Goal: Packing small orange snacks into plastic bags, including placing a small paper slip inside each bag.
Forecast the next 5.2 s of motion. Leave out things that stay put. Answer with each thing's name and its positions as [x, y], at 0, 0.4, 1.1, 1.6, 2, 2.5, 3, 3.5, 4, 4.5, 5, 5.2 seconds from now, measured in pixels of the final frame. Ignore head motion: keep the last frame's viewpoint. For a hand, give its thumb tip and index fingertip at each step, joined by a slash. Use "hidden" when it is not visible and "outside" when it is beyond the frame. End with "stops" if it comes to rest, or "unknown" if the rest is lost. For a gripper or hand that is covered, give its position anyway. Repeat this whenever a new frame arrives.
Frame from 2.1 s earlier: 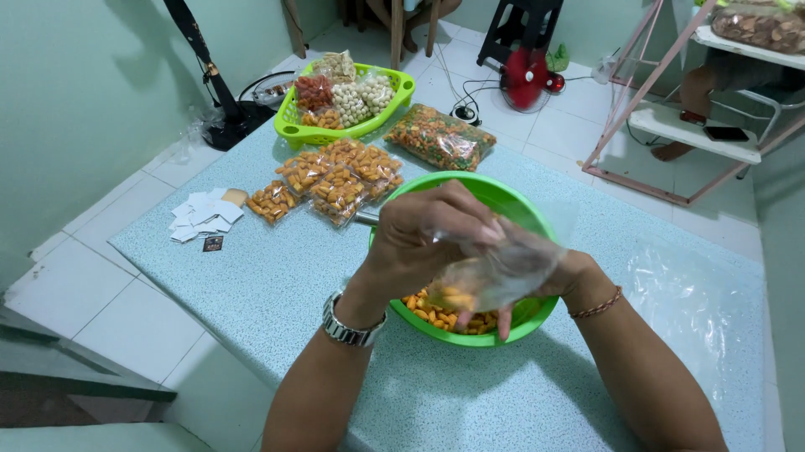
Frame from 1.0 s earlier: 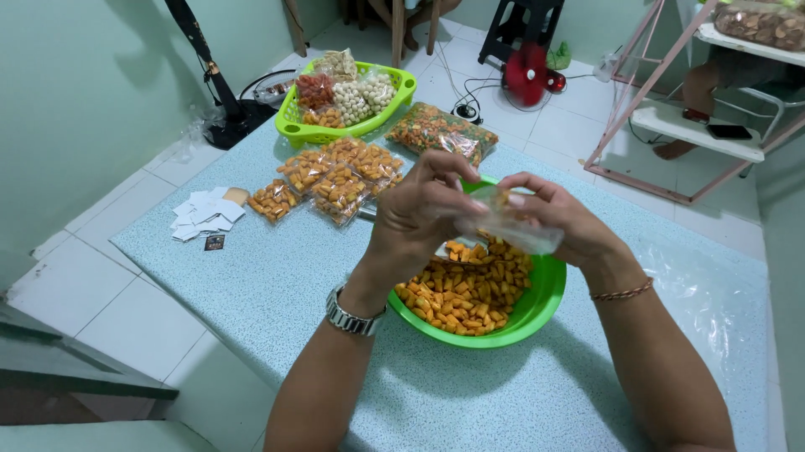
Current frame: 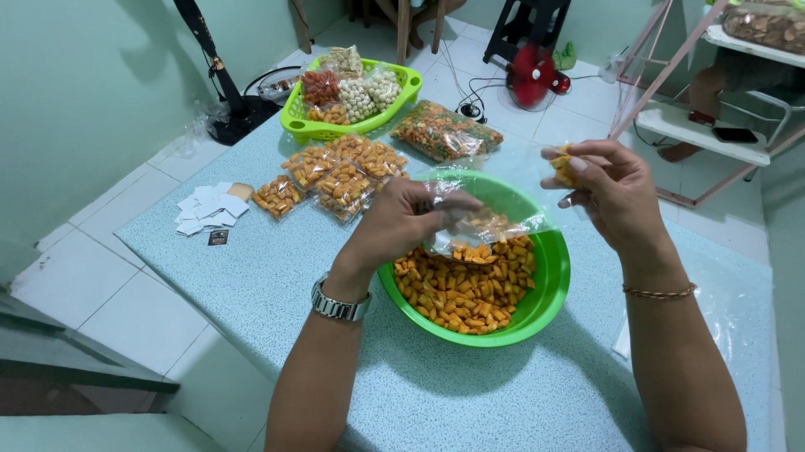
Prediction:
clear plastic snack bag: [503, 188] [500, 203] [494, 231] [487, 241] [502, 261] [512, 212] [533, 188] [540, 244] [536, 251] [532, 270] stops
metal scoop: [453, 240] [453, 240] [453, 240] [453, 240] [453, 240] [453, 240] [453, 240] [453, 240] [453, 240] [453, 231] [396, 231] [413, 247]
left hand: [463, 213]/[476, 203] [479, 252]/[483, 167] [483, 257]/[504, 195] [484, 232]/[495, 207] [478, 241]/[493, 195] [460, 202]/[463, 169] [496, 214]/[493, 175] [496, 248]/[515, 198] [467, 227]/[479, 198] [412, 237]/[418, 231] [350, 238]/[358, 230] [363, 247]/[381, 227]
right hand: [575, 164]/[568, 152] [549, 190]/[541, 171] [549, 250]/[525, 202] [498, 284]/[490, 188] [566, 327]/[499, 297] [564, 217]/[535, 183] [605, 165]/[547, 154] [603, 270]/[612, 211] [600, 281]/[596, 232] [592, 288]/[587, 240] stops

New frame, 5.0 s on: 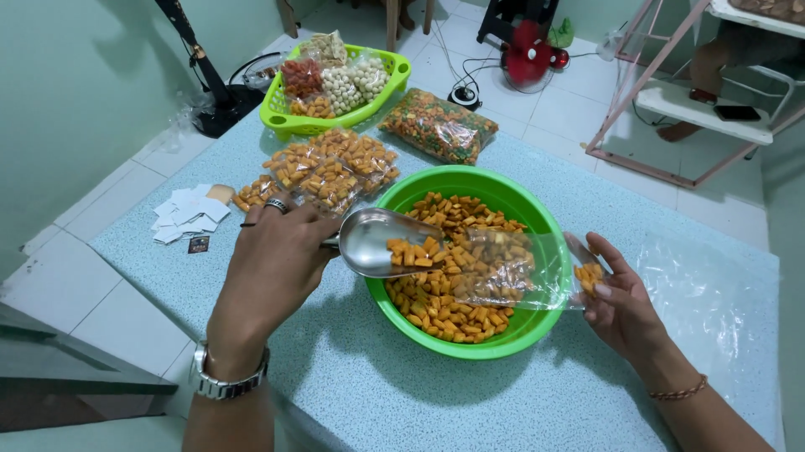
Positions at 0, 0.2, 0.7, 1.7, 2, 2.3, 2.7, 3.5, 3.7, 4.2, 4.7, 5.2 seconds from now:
clear plastic snack bag: [528, 270] [530, 271] [535, 264] [526, 268] [528, 268] [523, 270] [507, 267] [502, 274] [503, 269] [544, 255] [619, 225] [560, 217]
metal scoop: [380, 242] [398, 260] [446, 238] [423, 241] [430, 246] [432, 244] [426, 240] [422, 245] [430, 241] [532, 219] [471, 236] [441, 242]
left hand: [332, 248]/[341, 238] [346, 257]/[366, 235] [398, 225]/[416, 209] [382, 238]/[390, 231] [385, 240]/[393, 237] [380, 238]/[407, 217] [375, 228]/[403, 217] [368, 242]/[391, 225] [376, 238]/[402, 220] [499, 227]/[479, 195] [418, 248]/[410, 245] [558, 253]/[544, 250]
right hand: [595, 290]/[588, 240] [595, 290]/[588, 240] [595, 292]/[588, 241] [575, 292]/[569, 253] [576, 289]/[569, 252] [583, 285]/[582, 252] [544, 281]/[527, 260] [513, 275]/[501, 273] [522, 279]/[511, 282] [565, 248]/[560, 248] [674, 197]/[691, 190] [599, 163]/[614, 162]

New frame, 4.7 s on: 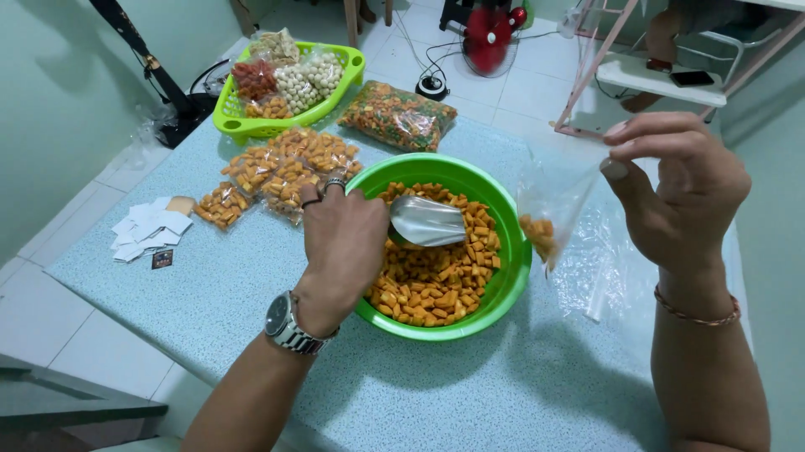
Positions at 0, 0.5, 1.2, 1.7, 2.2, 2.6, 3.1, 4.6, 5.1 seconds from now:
clear plastic snack bag: [556, 195] [489, 191] [437, 164] [433, 162] [431, 178] [433, 167] [446, 172] [435, 201] [428, 214]
metal scoop: [424, 221] [354, 240] stops
left hand: [378, 239]/[370, 236] [502, 228]/[491, 226] [450, 234]/[435, 164] [436, 234]/[426, 167] [428, 211]/[424, 185] [434, 241]/[416, 164] [427, 218]/[424, 180] [419, 199]/[424, 173] [403, 205]/[343, 112]
right hand: [602, 162]/[617, 154] [515, 135]/[530, 132] [442, 238]/[435, 202] [449, 226]/[443, 193] [449, 218]/[440, 199] [441, 234]/[439, 199] [446, 215]/[441, 200] [439, 259]/[428, 206] [435, 267]/[430, 216]

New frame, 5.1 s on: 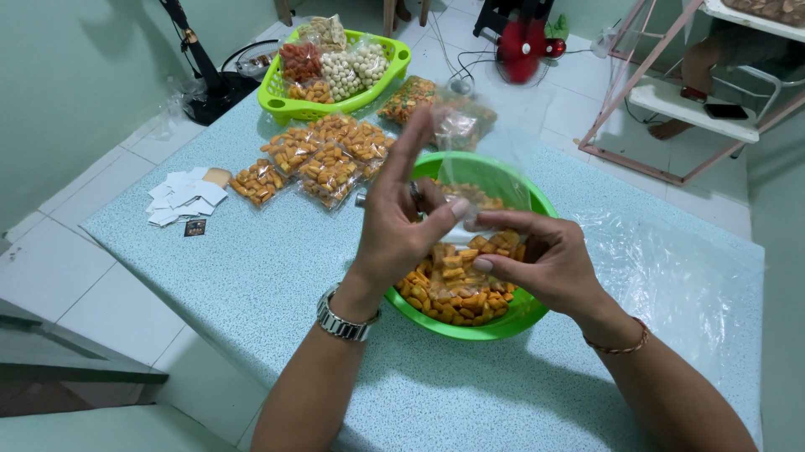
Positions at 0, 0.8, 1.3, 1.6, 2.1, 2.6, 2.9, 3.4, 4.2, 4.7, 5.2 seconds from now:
clear plastic snack bag: [478, 213] [470, 219] [460, 218] [455, 225] [450, 224] [429, 249] [471, 211] [499, 187] [498, 196] [496, 202] [489, 212]
left hand: [462, 201]/[415, 102] [460, 205]/[450, 170] [445, 192]/[444, 179] [337, 135]/[342, 133] [388, 164]/[393, 151] [341, 135]/[349, 119] [464, 213]/[469, 195] [489, 247]/[466, 145] [480, 225]/[487, 170] [488, 236]/[494, 168] [470, 237]/[483, 183]
right hand: [478, 268]/[479, 216] [477, 281]/[467, 232] [472, 279]/[464, 231] [476, 277]/[468, 228] [467, 284]/[457, 238] [461, 309]/[436, 270] [477, 277]/[471, 226] [495, 260]/[500, 183] [505, 230]/[516, 160] [507, 237]/[515, 173] [503, 239]/[501, 197]

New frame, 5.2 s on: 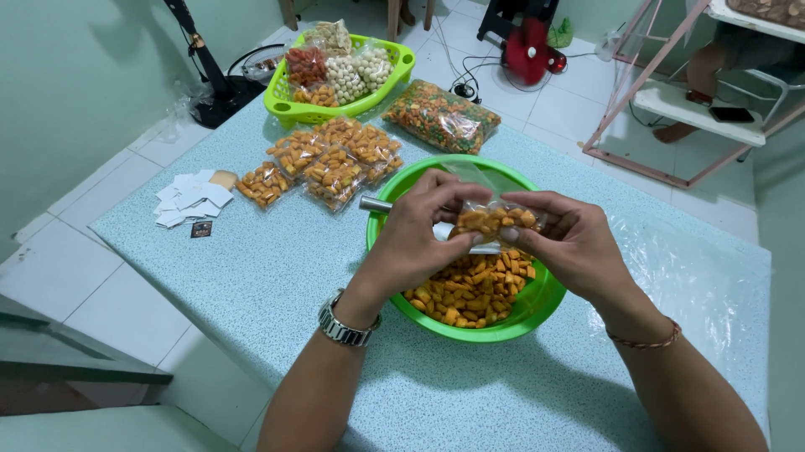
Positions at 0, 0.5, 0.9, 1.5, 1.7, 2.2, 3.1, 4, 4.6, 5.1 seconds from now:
clear plastic snack bag: [493, 213] [494, 210] [498, 229] [496, 235] [501, 232] [512, 233] [500, 213] [483, 218] [494, 217] [492, 216]
left hand: [474, 238]/[486, 185] [482, 217]/[486, 197] [489, 223]/[485, 190] [464, 200]/[489, 190] [448, 223]/[499, 190] [482, 235]/[512, 194] [473, 202]/[480, 191] [468, 195]/[461, 160] [494, 224]/[482, 167] [488, 213]/[486, 191]
right hand: [507, 241]/[504, 199] [505, 228]/[500, 209] [511, 222]/[503, 193] [502, 236]/[508, 170] [515, 232]/[516, 181] [523, 224]/[519, 200] [502, 283]/[494, 213] [523, 216]/[502, 202] [495, 235]/[504, 193] [498, 226]/[501, 200]

